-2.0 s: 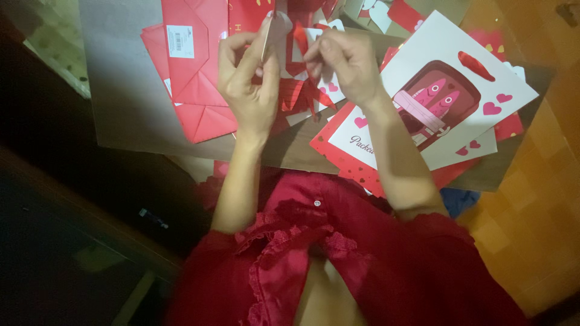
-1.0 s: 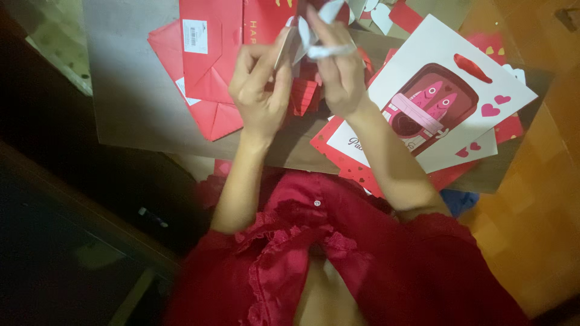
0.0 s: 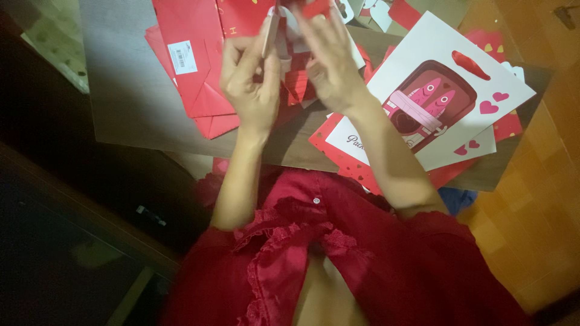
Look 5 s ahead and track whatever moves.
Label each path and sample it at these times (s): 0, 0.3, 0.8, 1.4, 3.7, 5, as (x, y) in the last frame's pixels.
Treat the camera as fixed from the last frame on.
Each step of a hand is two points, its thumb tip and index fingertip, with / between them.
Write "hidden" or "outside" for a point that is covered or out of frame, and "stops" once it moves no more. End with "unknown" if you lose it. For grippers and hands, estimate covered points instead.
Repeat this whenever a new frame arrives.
red gift bag with gold hearts and white ribbon: (222, 50) (220, 46) (225, 45) (230, 47) (407, 122) (407, 122)
red gift bag with gold hearts and red ribbon: (216, 125) (216, 125) (216, 125) (216, 125) (216, 125) (216, 70)
left hand: (273, 52)/(269, 20) (271, 55)/(265, 23) (283, 50)/(269, 19) (280, 48)/(253, 14) (290, 46)/(266, 18) (311, 45)/(275, 18)
right hand: (314, 68)/(307, 33) (309, 74)/(300, 72) (328, 28)/(317, 1) (310, 42)/outside unknown

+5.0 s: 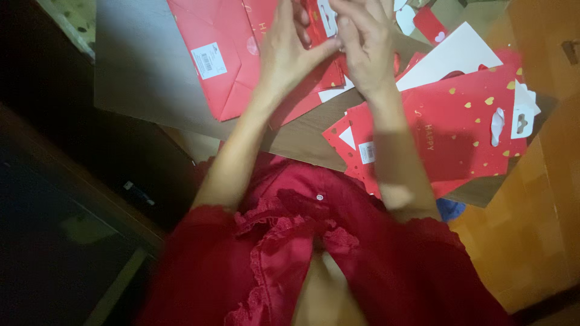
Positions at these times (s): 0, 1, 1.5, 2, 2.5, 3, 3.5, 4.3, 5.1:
red gift bag with gold hearts and red ribbon: (249, 50) (250, 49) (250, 46) (251, 48) (255, 45) (249, 45) (245, 38) stops
left hand: (335, 39)/(303, 5) (300, 46)/outside (301, 54)/(310, 4) (301, 55)/(309, 8) (305, 47)/outside (311, 53)/(309, 14) (299, 34)/outside (290, 34)/outside (278, 21)/outside
right hand: (343, 18)/(337, 5) (320, 32)/outside (338, 32)/(326, 10) (346, 19)/(349, 15) (331, 69)/(325, 71) (324, 57)/(317, 48) (345, 37)/(340, 26) (371, 29)/(354, 21) (385, 73)/(364, 3)

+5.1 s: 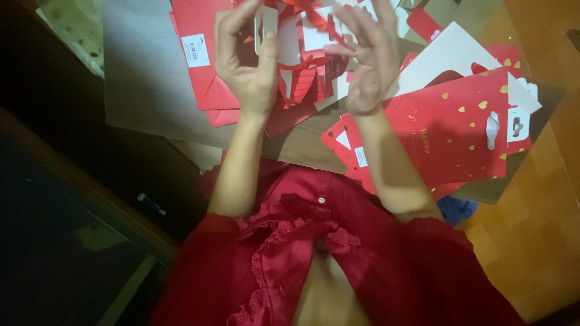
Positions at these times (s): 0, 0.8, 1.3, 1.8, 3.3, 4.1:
red gift bag with gold hearts and red ribbon: (236, 47) (230, 50) (246, 50) (238, 47) (243, 43) (373, 22)
left hand: (269, 33)/(256, 4) (272, 40)/(270, 7) (304, 54)/(311, 25) (292, 38)/(292, 7) (302, 44)/(288, 5) (350, 106)/(361, 96)
right hand: (374, 74)/(351, 10) (299, 71)/(306, 8) (321, 54)/(316, 47) (324, 38)/(320, 52) (339, 22)/outside (450, 2)/outside

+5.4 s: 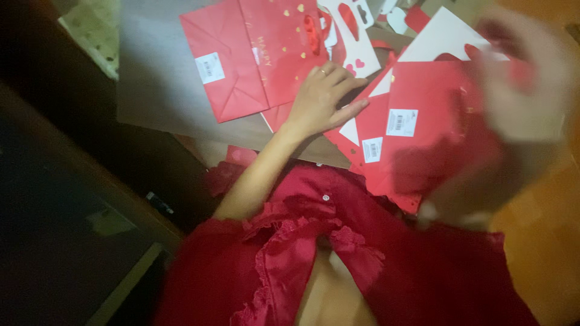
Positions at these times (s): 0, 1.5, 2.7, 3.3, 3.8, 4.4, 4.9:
left hand: (366, 103)/(363, 81) (301, 48)/(285, 2) (310, 56)/(312, 37) (300, 54)/(304, 30) (304, 52)/(305, 29) (306, 53)/(305, 29) (306, 56)/(308, 39)
right hand: (473, 49)/(477, 17) (329, 28)/(323, 11) (317, 61)/(307, 49) (320, 61)/(322, 60) (329, 24)/(333, 20) (322, 33)/(321, 26) (313, 60)/(302, 52)

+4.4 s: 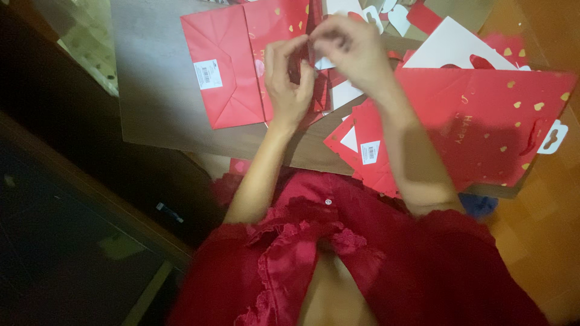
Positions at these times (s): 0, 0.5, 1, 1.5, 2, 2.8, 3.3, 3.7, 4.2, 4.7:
red gift bag with gold hearts and red ribbon: (249, 62) (249, 62) (251, 65) (310, 13) (463, 29) (484, 117) stops
white and red gift bag with pink sardine tin picture: (340, 86) (340, 86) (340, 86) (340, 86) (340, 86) (306, 58) (287, 50) (281, 55) stops
left hand: (305, 62)/(303, 39) (305, 65)/(306, 49) (296, 66)/(277, 42) (321, 59)/(317, 40) (312, 51)/(297, 27) (319, 51)/(323, 33) (310, 21)/(314, 17) (312, 16)/(306, 21) (305, 16)/(298, 21) (307, 18)/(300, 28)
right hand: (320, 40)/(319, 33) (313, 68)/(301, 60) (303, 71)/(298, 53) outside (567, 8)/outside (364, 4)/(365, 6) (348, 4)/outside outside/(336, 7) outside (330, 17)/outside

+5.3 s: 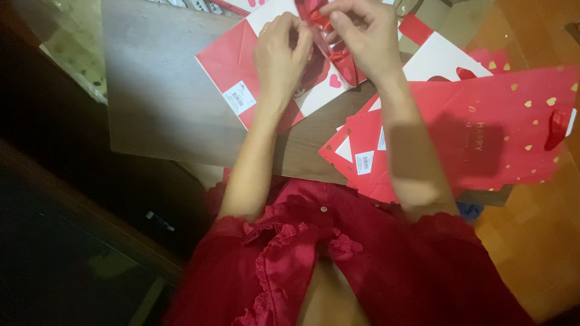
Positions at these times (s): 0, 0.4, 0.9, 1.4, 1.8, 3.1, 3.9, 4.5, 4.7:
red gift bag with gold hearts and red ribbon: (476, 131) (476, 131) (476, 131) (476, 131) (476, 131) (476, 131) (521, 149) (503, 134) (505, 134)
white and red gift bag with pink sardine tin picture: (275, 65) (275, 67) (281, 63) (268, 56) (259, 60) (507, 70) (471, 137) (447, 159) (449, 153)
left hand: (305, 25)/(298, 35) (300, 15)/(291, 31) (303, 19)/(293, 40) (315, 16)/(314, 21) (288, 39)/(290, 34) (438, 90)/(463, 54) (452, 116)/(487, 26) (438, 122)/(430, 39) (444, 118)/(436, 36)
right hand: (336, 13)/(326, 12) (338, 47)/(333, 57) (338, 47)/(334, 55) (323, 29)/(314, 42) (318, 17)/(334, 27) (553, 52)/(576, 41) (452, 164)/(518, 170) (442, 169)/(496, 170) (461, 169)/(495, 164)

